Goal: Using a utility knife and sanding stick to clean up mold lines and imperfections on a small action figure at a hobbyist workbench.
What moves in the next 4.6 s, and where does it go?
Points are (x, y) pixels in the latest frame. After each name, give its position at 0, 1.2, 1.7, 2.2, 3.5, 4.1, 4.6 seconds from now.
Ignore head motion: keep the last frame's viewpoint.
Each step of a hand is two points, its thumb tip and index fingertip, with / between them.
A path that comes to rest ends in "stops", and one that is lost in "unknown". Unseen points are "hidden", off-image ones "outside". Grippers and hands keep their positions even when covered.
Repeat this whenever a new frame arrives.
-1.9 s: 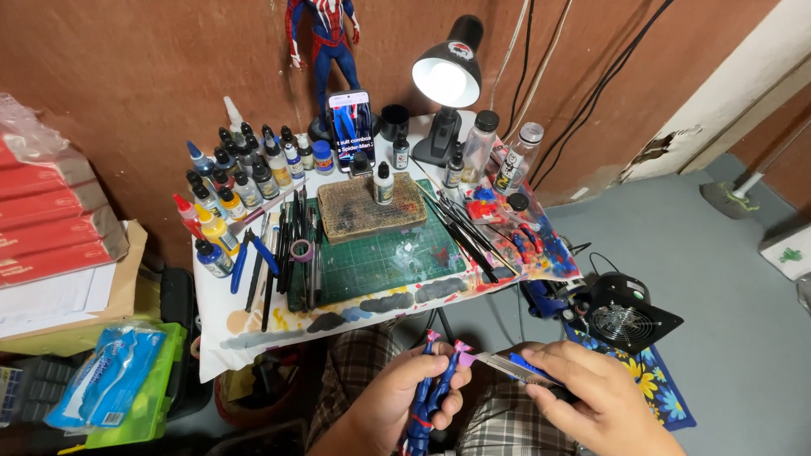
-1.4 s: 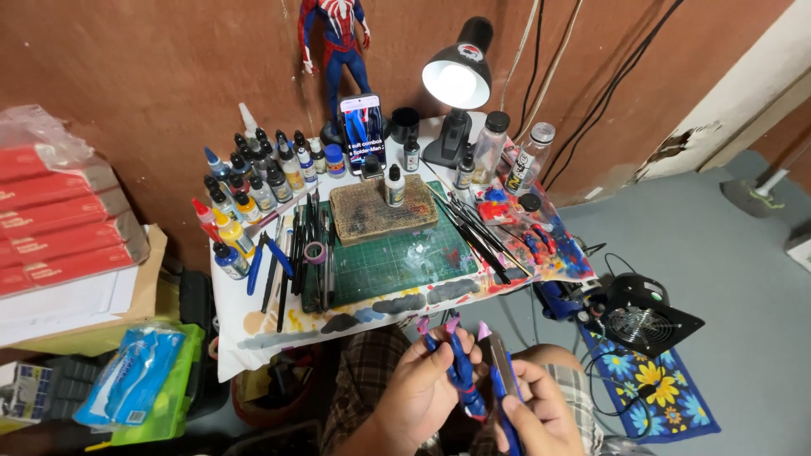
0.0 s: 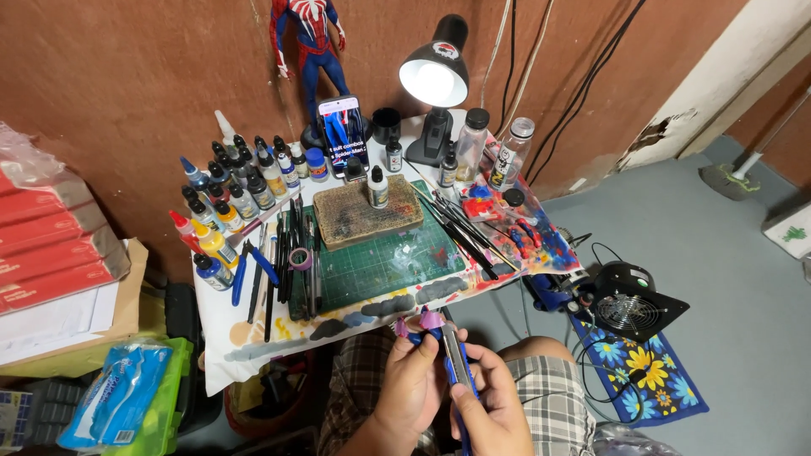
small Spider-Man action figure: (428, 345) (424, 342) (446, 353) (460, 401) (468, 405) stops
blue utility knife: (457, 370) (460, 368) (472, 363) (528, 431) (515, 418) stops
small piece of purple tape: (431, 319) (428, 321) (429, 323) (457, 343) (471, 348) stops
left hand: (433, 338)/(437, 321) (433, 339)/(434, 326) (432, 340)/(434, 326) (450, 356)/(464, 357) (465, 361)/(476, 353) (466, 365)/(461, 361) (463, 364)/(472, 361)
right hand: (457, 386)/(463, 349) (457, 390)/(466, 351) (473, 388)/(484, 347) (531, 436)/(495, 393) (513, 413)/(489, 379) stops

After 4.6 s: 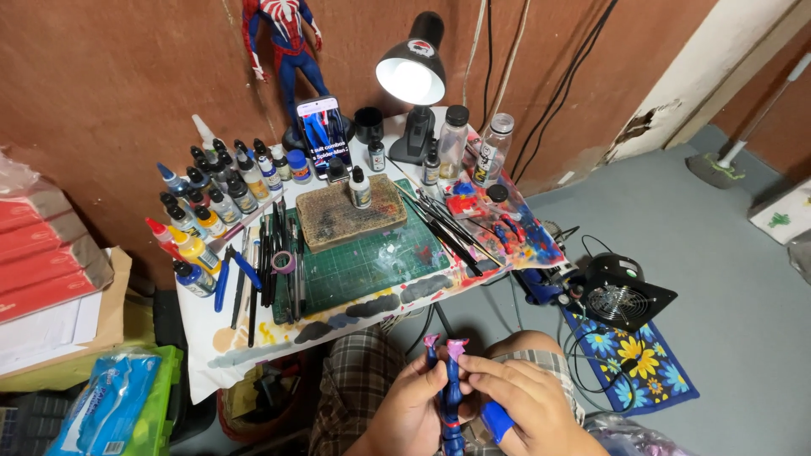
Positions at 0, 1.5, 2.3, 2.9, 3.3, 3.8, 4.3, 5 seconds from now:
small Spider-Man action figure: (450, 403) (405, 394) (398, 392) (400, 400) (401, 400) (400, 413) (405, 409) (398, 402)
blue utility knife: (495, 417) (490, 386) stops
small piece of purple tape: (455, 347) (403, 332) (392, 337) (406, 346) (406, 347) (407, 375) (414, 361) (403, 354)
left hand: (446, 360)/(456, 357) (385, 349)/(412, 349) (381, 347)/(404, 344) (380, 351)/(410, 350) (384, 353)/(408, 354) (389, 366)/(410, 372) (394, 364)/(418, 365) (383, 357)/(409, 362)
right hand: (496, 409)/(470, 379) (489, 396)/(486, 397) (491, 404)/(488, 392) (495, 401)/(489, 391) (497, 403)/(489, 388) (498, 401)/(490, 389) (497, 402)/(489, 387) (495, 396)/(488, 380)

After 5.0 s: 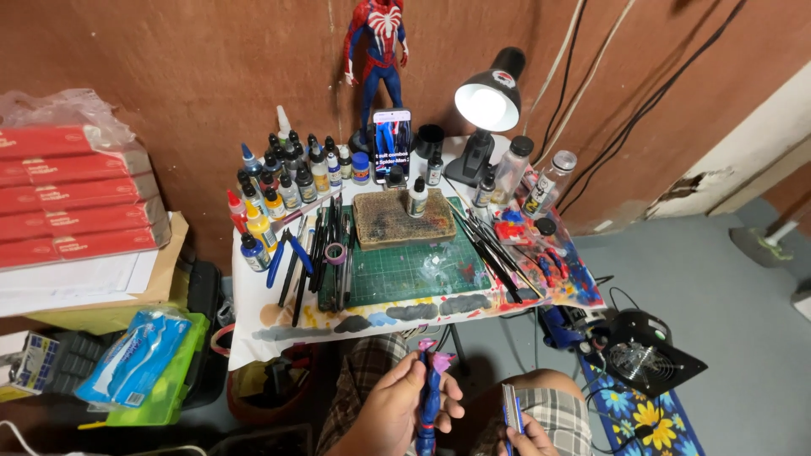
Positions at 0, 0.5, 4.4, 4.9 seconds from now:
small Spider-Man action figure: (430, 408) (413, 400) (377, 224) (377, 224)
blue utility knife: (512, 415) (517, 313) (478, 246) (478, 246)
left hand: (422, 361)/(445, 370) (407, 358)/(427, 366) (362, 200)/(349, 211) (336, 266)/(331, 260)
right hand: (511, 427)/(505, 410) (508, 326)/(522, 295) unknown

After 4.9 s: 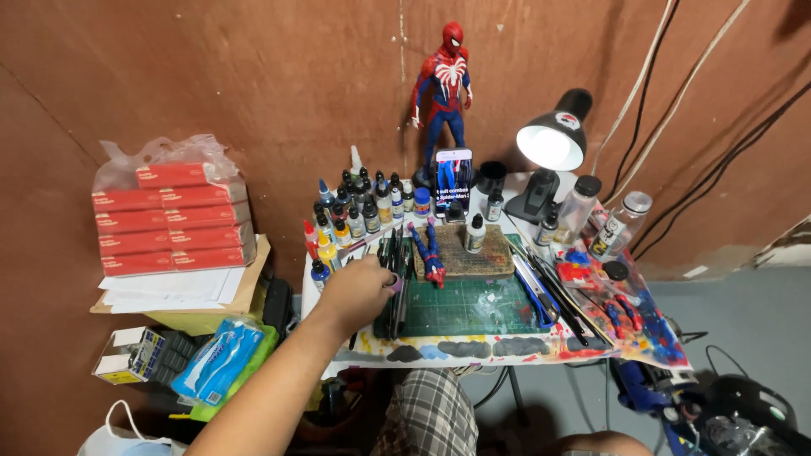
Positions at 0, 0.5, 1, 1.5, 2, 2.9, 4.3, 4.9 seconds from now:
purple masking tape roll: (395, 284) (419, 311) (457, 361) (479, 392) (482, 343) (425, 323) (404, 289) (394, 278)
white dropper bottle with black cap: (475, 234) (475, 234) (475, 234) (475, 234) (475, 234) (475, 234) (475, 234) (523, 214)
left hand: (391, 294)/(386, 288) (415, 326)/(411, 325) (455, 370)/(461, 368) (475, 405)/(469, 398) (467, 369)/(465, 344) (440, 316)/(423, 333) (407, 289)/(394, 278) (403, 303)/(398, 289)

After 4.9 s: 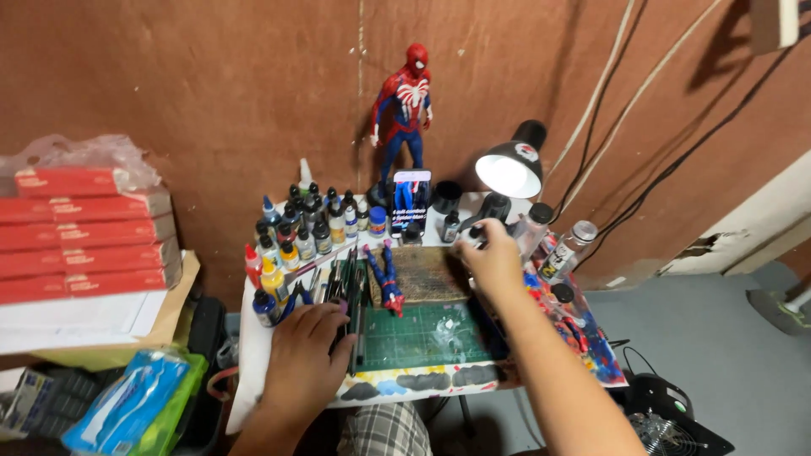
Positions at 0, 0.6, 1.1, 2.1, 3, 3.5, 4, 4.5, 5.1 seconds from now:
small Spider-Man action figure: (387, 281) (387, 281) (389, 291) (387, 248) (422, 275) stops
blue utility knife: (492, 329) (492, 329) (492, 329) (492, 329) (492, 329) (492, 329) (492, 329) (492, 329) (472, 290)
worn brown rectangular block: (421, 275) (421, 275) (415, 274) (517, 282) outside outside outside hidden hidden
left hand: (352, 336)/(346, 321) (366, 320)/(375, 306) (388, 278)/(390, 284) (382, 263)/(390, 237) outside outside outside unknown
right hand: (459, 242)/(472, 232) (464, 244)/(478, 226) (428, 314)/(419, 247) (527, 329)/(527, 250) unknown

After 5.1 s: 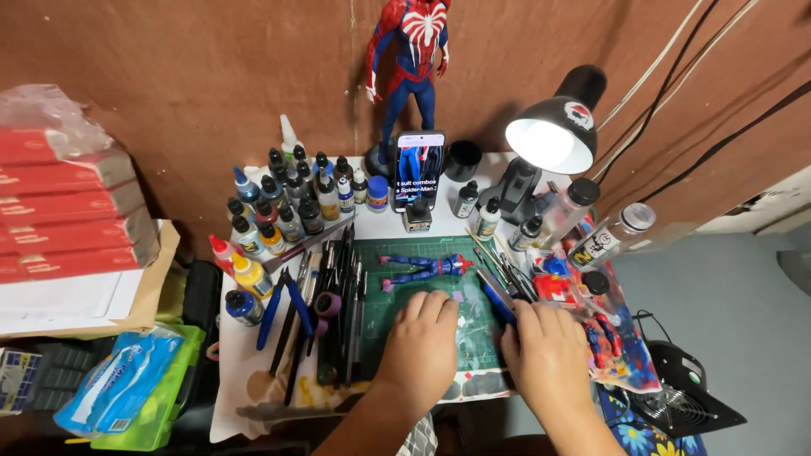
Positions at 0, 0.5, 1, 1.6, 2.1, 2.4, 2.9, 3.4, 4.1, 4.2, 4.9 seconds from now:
blue utility knife: (499, 300) (509, 339) (500, 365) (509, 366) (514, 333) (513, 334) (513, 330) stops
left hand: (442, 330)/(454, 304) (451, 322)/(458, 297) (477, 346)/(479, 358) (488, 345)/(488, 354) (442, 312)/(462, 295) (443, 315)/(464, 299) (442, 317)/(466, 300) (446, 315)/(467, 295) (446, 316)/(466, 301) (447, 316)/(467, 301) (439, 307)/(466, 290)
right hand: (512, 329)/(517, 304) (523, 364)/(536, 340) (512, 411)/(511, 364) (514, 411)/(528, 366) (530, 357)/(531, 332) (532, 354)/(528, 330) stops

